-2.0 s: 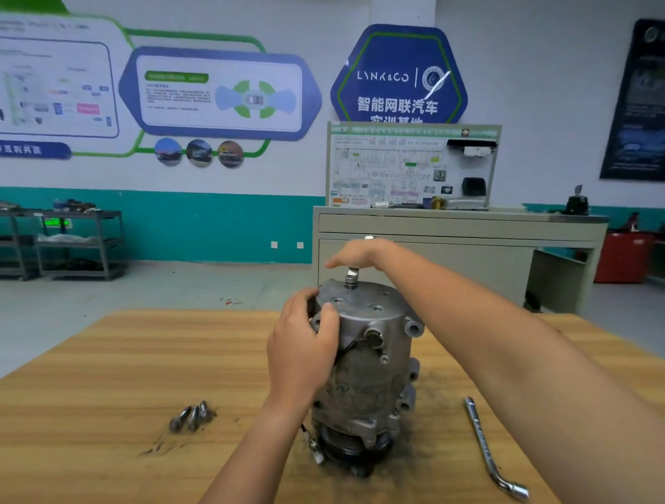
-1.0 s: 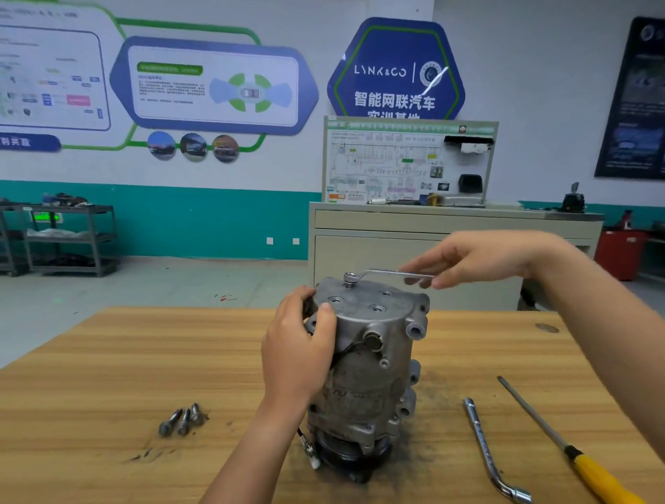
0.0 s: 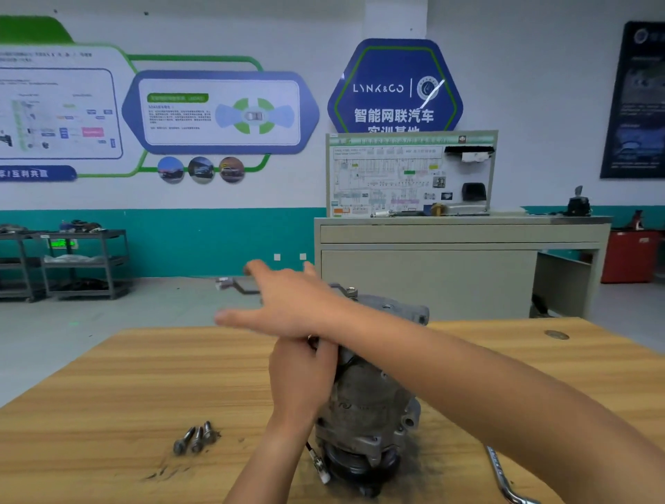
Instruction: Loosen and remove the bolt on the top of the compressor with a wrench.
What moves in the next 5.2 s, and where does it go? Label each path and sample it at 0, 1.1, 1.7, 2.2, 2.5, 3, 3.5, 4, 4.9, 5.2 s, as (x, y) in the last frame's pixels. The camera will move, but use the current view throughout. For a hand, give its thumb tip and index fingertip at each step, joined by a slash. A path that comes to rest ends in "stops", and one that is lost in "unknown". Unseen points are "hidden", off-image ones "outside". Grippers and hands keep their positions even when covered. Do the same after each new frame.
silver offset ring wrench: (283, 288) hidden (417, 291) (359, 276) (227, 274) (422, 282) (350, 286) (381, 297) (270, 300) (408, 302)
left hand: (323, 327)/(334, 325) (326, 320)/(328, 319) (329, 319)/(320, 294) (330, 320)/(320, 294) (329, 314)/(324, 310) (330, 319)/(319, 295) (330, 320)/(321, 294) (327, 317)/(320, 298) (332, 322)/(327, 314) (329, 320)/(319, 298)
right hand: (212, 314)/(245, 271) (215, 332)/(214, 258) (467, 262)/(457, 254) (345, 251)/(359, 254) (216, 316)/(223, 264) (461, 260)/(459, 284) (288, 272)/(301, 250) (408, 281)/(390, 292) (238, 336)/(226, 255) (382, 292)/(360, 295)

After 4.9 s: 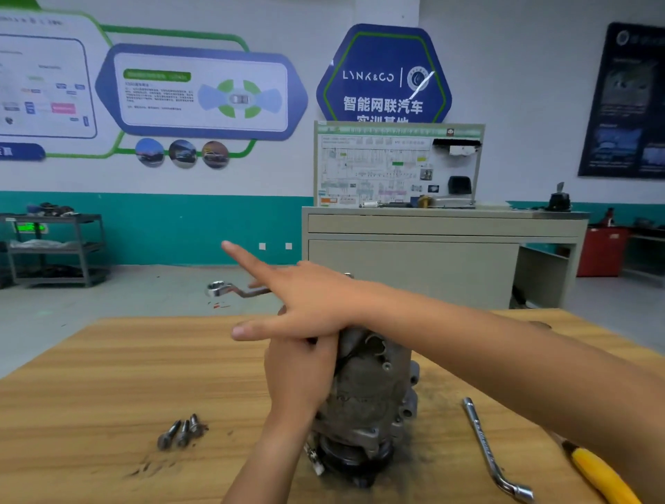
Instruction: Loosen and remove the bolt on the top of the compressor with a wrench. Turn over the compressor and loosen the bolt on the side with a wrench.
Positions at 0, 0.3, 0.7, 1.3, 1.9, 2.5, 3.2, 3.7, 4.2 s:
gray metal compressor: (359, 387) (360, 383) (360, 383) (363, 387) (361, 383) (361, 384) (361, 384) (361, 384) (376, 387)
silver offset ring wrench: (265, 289) (420, 300) (390, 264) (264, 280) (444, 280) (485, 326) (446, 368) (521, 385) (587, 406)
short steel bolt: (348, 285) (348, 285) (348, 285) (348, 285) (348, 285) (251, 344) (142, 412) (161, 432) (161, 449)
left hand: (330, 312)/(323, 304) (327, 310)/(315, 287) (324, 310)/(314, 287) (326, 314)/(320, 307) (326, 304)/(315, 285) (351, 269)/(348, 255) (142, 413)/(142, 405) (158, 433)/(158, 430) (356, 332)/(348, 309)
right hand: (230, 327)/(217, 240) (384, 282)/(361, 284) (392, 255)/(394, 262) (242, 285)/(263, 284) (407, 258)/(402, 261) (404, 307)/(396, 300) (403, 317)/(390, 307) (396, 321)/(383, 314) (551, 390)/(535, 381)

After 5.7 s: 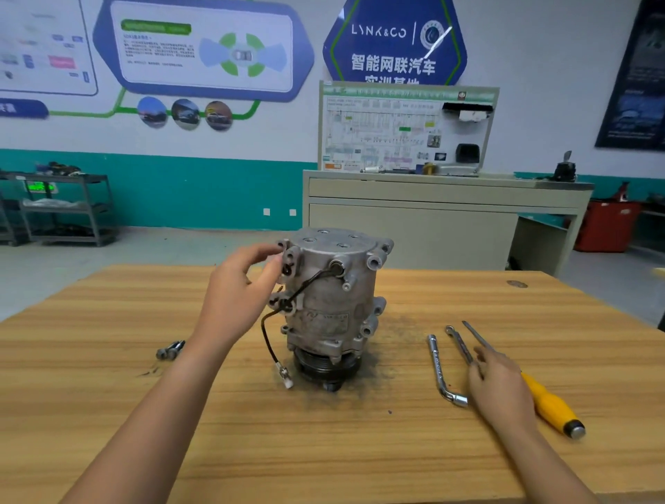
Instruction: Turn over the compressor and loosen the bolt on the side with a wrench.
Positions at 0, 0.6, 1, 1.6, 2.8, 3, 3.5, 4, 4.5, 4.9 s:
gray metal compressor: (330, 308) (330, 307) (329, 307) (329, 304) (325, 294) (325, 293) (322, 289) (326, 284) (331, 281) (332, 287)
left hand: (279, 254)/(288, 245) (281, 288)/(287, 288) (270, 263)/(286, 276) (293, 263)/(276, 236) (322, 250)/(304, 222) (319, 241)/(304, 220) (316, 230)/(301, 217) (321, 222)/(307, 216) (331, 217)/(321, 223) (329, 217)/(327, 234)
right hand: (476, 364)/(477, 348) (355, 315)/(377, 283) (353, 355)/(360, 330) (355, 302)/(385, 256) (328, 244)/(342, 229) (325, 237)/(341, 224) (321, 230)/(335, 218) (329, 222)/(336, 219) (337, 216)/(342, 222) (340, 225)/(344, 234)

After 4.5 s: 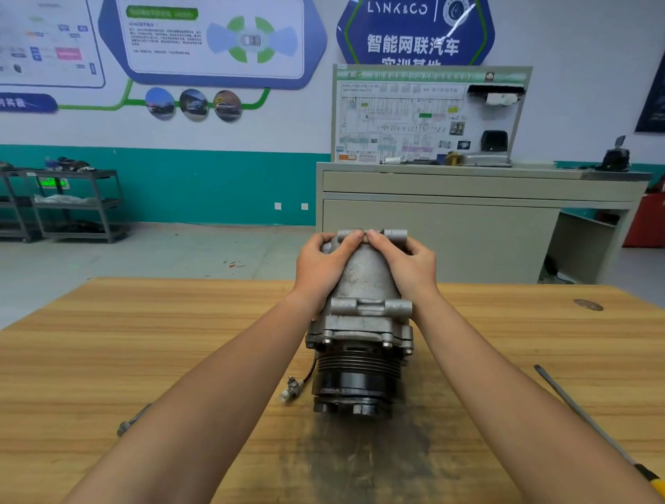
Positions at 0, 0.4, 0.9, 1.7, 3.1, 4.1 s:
gray metal compressor: (359, 322) (359, 325) (356, 332) (347, 326) (348, 345) (348, 388)
left hand: (359, 231)/(344, 237) (354, 229)/(350, 250) (365, 243)/(355, 256) (300, 302)/(317, 313) (304, 322)/(321, 315) (291, 347)/(287, 379)
right hand: (368, 231)/(373, 237) (370, 239)/(374, 251) (380, 247)/(378, 260) (377, 319)/(382, 288) (376, 341)/(394, 296) (423, 325)/(404, 380)

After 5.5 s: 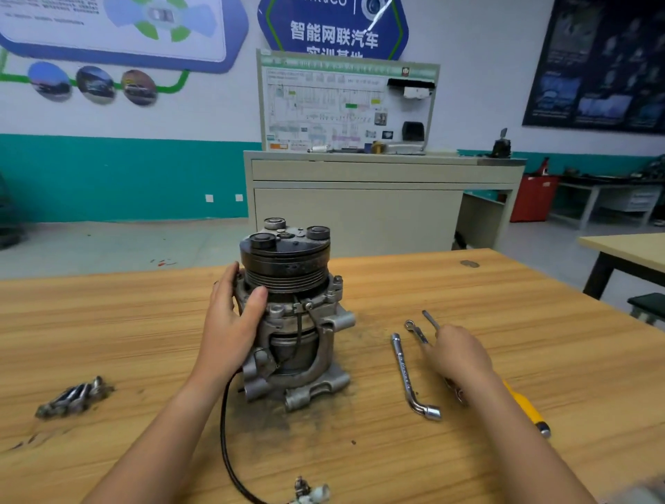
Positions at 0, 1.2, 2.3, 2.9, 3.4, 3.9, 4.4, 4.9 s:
gray metal compressor: (291, 317) (266, 316) (257, 321) stops
silver offset ring wrench: (428, 351) (345, 322) (361, 319) (375, 296) (376, 306) (367, 297) (363, 303) (372, 295)
left hand: (258, 284)/(242, 255) (267, 317)/(210, 277) (245, 325)/(225, 297) (225, 300)/(191, 275) (225, 294)/(192, 271) (222, 291)/(192, 272) (230, 296)/(197, 271) (229, 297)/(197, 273)
right hand: (428, 339)/(436, 344) (351, 310)/(324, 281) (360, 309)/(323, 274) (377, 291)/(345, 275) (386, 301)/(361, 280) (369, 292)/(345, 281) (369, 301)/(340, 270) (351, 291)/(339, 270)

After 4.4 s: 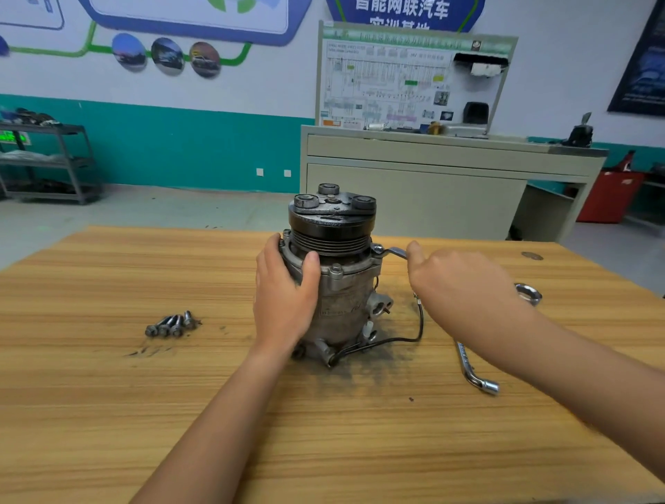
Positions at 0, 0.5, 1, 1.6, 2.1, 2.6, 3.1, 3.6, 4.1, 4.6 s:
silver offset ring wrench: (442, 267) (449, 262) (424, 242) (434, 261) (448, 257) (447, 257) (453, 251) (450, 252) (449, 247) (449, 256)
right hand: (444, 268)/(415, 237) (424, 258)/(411, 238) (419, 244)/(413, 237) (406, 252)/(394, 246) (391, 248)/(394, 236) (416, 251)/(406, 243) (408, 250)/(401, 236) (408, 252)/(403, 240) (403, 250)/(396, 232) (410, 258)/(398, 237)

